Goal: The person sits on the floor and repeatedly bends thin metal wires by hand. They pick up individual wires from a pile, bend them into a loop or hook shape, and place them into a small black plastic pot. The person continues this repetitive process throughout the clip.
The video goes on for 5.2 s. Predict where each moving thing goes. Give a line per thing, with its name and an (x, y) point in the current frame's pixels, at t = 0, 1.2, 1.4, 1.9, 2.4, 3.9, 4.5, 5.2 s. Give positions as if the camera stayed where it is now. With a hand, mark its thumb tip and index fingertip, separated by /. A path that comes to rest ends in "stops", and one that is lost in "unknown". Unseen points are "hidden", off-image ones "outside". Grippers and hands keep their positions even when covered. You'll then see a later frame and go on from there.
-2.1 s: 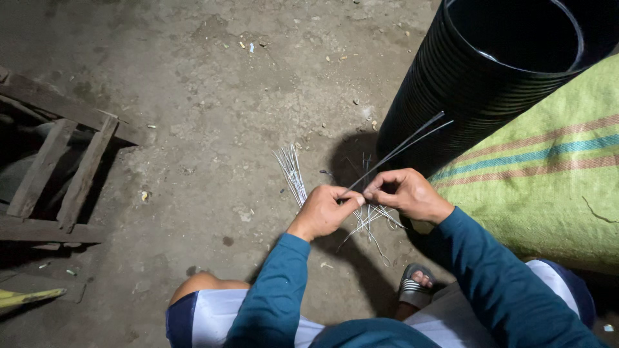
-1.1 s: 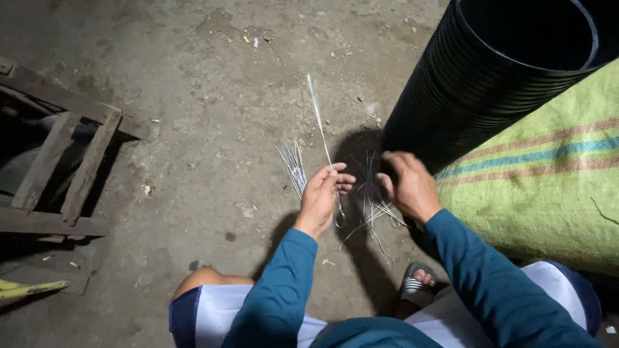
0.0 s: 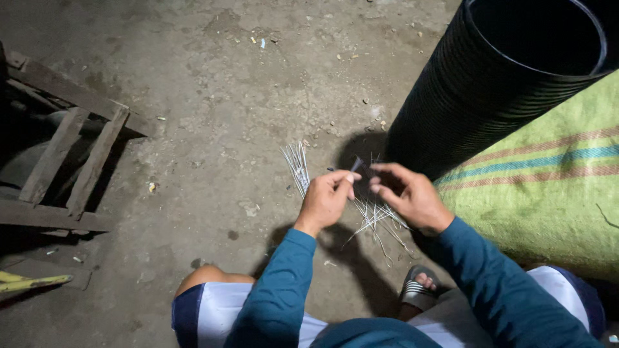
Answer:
thin looped metal wire: (352, 172) (363, 226) (350, 223) (356, 185) hidden hidden hidden hidden
bundle of thin silver wires: (300, 176) (300, 176) (300, 176) (300, 176) (300, 166) (323, 142) (323, 155) (305, 163)
left hand: (351, 177)/(359, 178) (365, 199)/(371, 190) (338, 184)/(340, 176) (333, 163)/(337, 158) (317, 191)/(297, 192) (330, 161)/(333, 150) (322, 158)/(320, 149) (328, 155)/(335, 151)
right hand: (374, 190)/(371, 170) (372, 187)/(377, 172) (361, 211)/(363, 209) (358, 202)/(359, 210) (374, 197)/(375, 180) (367, 183)/(366, 188) (368, 190)/(364, 195) (346, 250)/(340, 241)

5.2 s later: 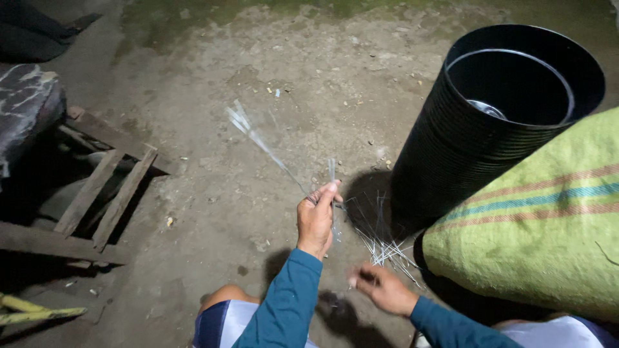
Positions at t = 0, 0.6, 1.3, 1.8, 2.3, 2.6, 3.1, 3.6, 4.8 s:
bundle of thin silver wires: (309, 193) (384, 211) (389, 209) (392, 225) (385, 211) (356, 205) (348, 191) (352, 194) (323, 186)
left hand: (332, 186)/(339, 182) (386, 228)/(388, 229) (385, 232)/(386, 231) (385, 240)/(384, 235) (381, 222)/(381, 218) (370, 210)/(372, 205) (358, 201)/(367, 189) (376, 213)/(366, 188) (324, 182)/(326, 177)
right hand: (352, 280)/(346, 271) (400, 209)/(393, 212) (398, 228)/(395, 227) (395, 239)/(400, 231) (388, 221)/(395, 208) (367, 243)/(365, 241) (377, 231)/(375, 239) (384, 227)/(379, 230) (360, 257)/(357, 263)

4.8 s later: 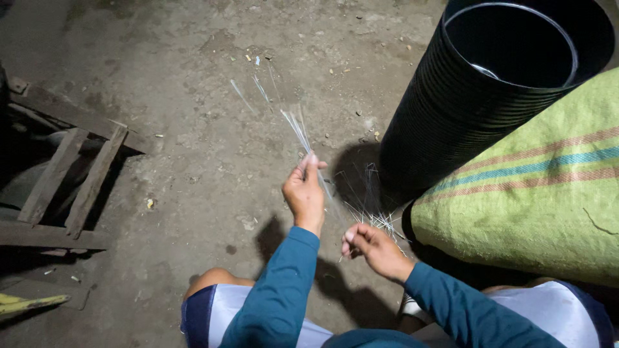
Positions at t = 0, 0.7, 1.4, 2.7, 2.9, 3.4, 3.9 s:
bundle of thin silver wires: (311, 164) (357, 173) (377, 179) (381, 185) (385, 189) (388, 195) (367, 181)
left hand: (312, 160)/(315, 155) (354, 178)/(359, 176) (376, 198)/(379, 201) (375, 204)/(378, 208) (377, 207)/(376, 207) (377, 206)/(374, 204) (362, 189)/(364, 196)
right hand: (351, 236)/(347, 242) (371, 201)/(372, 172) (385, 193)/(375, 184) (387, 197)/(381, 198) (387, 204)/(382, 204) (385, 206)/(388, 203) (376, 194)/(386, 173)

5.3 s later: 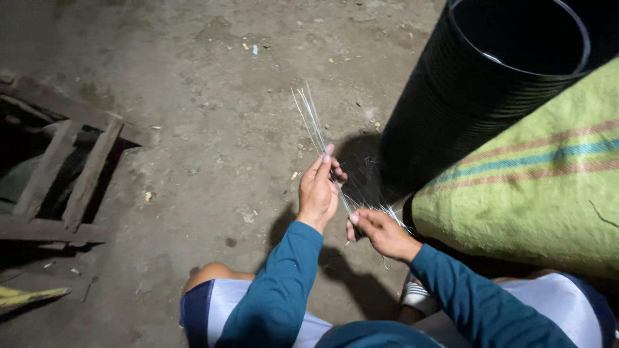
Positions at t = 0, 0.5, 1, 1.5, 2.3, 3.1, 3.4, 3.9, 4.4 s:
bundle of thin silver wires: (327, 164) (326, 181) (349, 185) (337, 159) (340, 160) (332, 192) (377, 174) (382, 181) (376, 194)
left hand: (326, 159)/(333, 147) (331, 153)/(343, 149) (353, 162)/(365, 159) (344, 167)/(353, 162) (346, 170)/(348, 164) (338, 163)/(343, 159) (369, 186)/(372, 184) (373, 193)/(372, 190) (373, 197)/(370, 195)
right hand: (354, 218)/(350, 231) (355, 225)/(351, 219) (378, 182)/(368, 170) (357, 209)/(353, 216) (361, 206)/(352, 217) (340, 258)/(339, 259) (381, 184)/(373, 173) (385, 188)/(379, 187) (382, 198)/(387, 194)

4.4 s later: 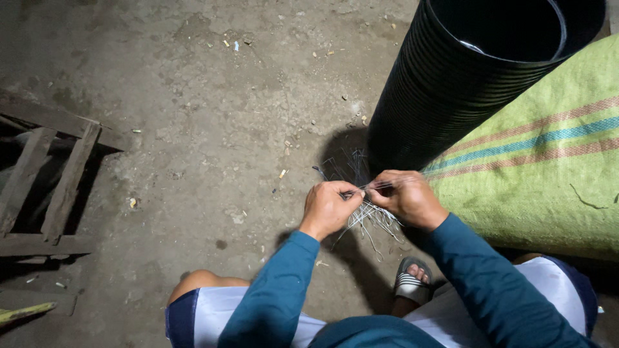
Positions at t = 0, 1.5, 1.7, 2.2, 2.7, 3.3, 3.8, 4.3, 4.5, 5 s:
bundle of thin silver wires: (364, 189) (324, 164) (312, 179) (316, 211) (346, 178) (361, 196) (368, 191) (337, 200) (355, 203) (339, 179)
left hand: (361, 193)/(358, 191) (323, 166)/(328, 159) (301, 153)/(308, 149) (294, 152)/(300, 148) (347, 181)/(347, 176) (362, 196)/(362, 192) (367, 193)/(369, 187) (345, 203)/(345, 201) (355, 207)/(352, 203) (326, 163)/(324, 151)
right hand: (370, 193)/(374, 189) (347, 222)/(343, 233) (341, 237)/(339, 251) (336, 255)/(337, 271) (375, 187)/(371, 167) (371, 197)/(370, 194) (372, 190)/(380, 194) (391, 182)/(394, 156) (364, 210)/(361, 202) (363, 199)/(354, 204)

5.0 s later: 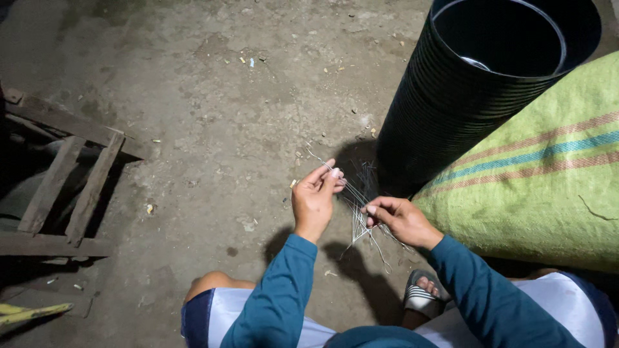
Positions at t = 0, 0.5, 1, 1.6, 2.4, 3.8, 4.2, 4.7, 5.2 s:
bundle of thin silver wires: (348, 188) (356, 187) (352, 187) (357, 187) (350, 185) (350, 187) (355, 185) (372, 211) hidden
left hand: (335, 172)/(333, 160) (356, 191)/(360, 179) (348, 181)/(349, 168) (356, 187)/(359, 174) (350, 181)/(354, 173) (343, 178)/(351, 178) (338, 177)/(340, 170) (342, 162)/(345, 155) (445, 86)/(439, 72)
right hand: (371, 208)/(363, 212) (374, 205)/(370, 211) (367, 217)/(367, 224) (370, 218)/(372, 224) (375, 205)/(372, 206) (378, 206)/(384, 196) (385, 204)/(374, 211) (370, 269)/(370, 270) (467, 262)/(464, 250)

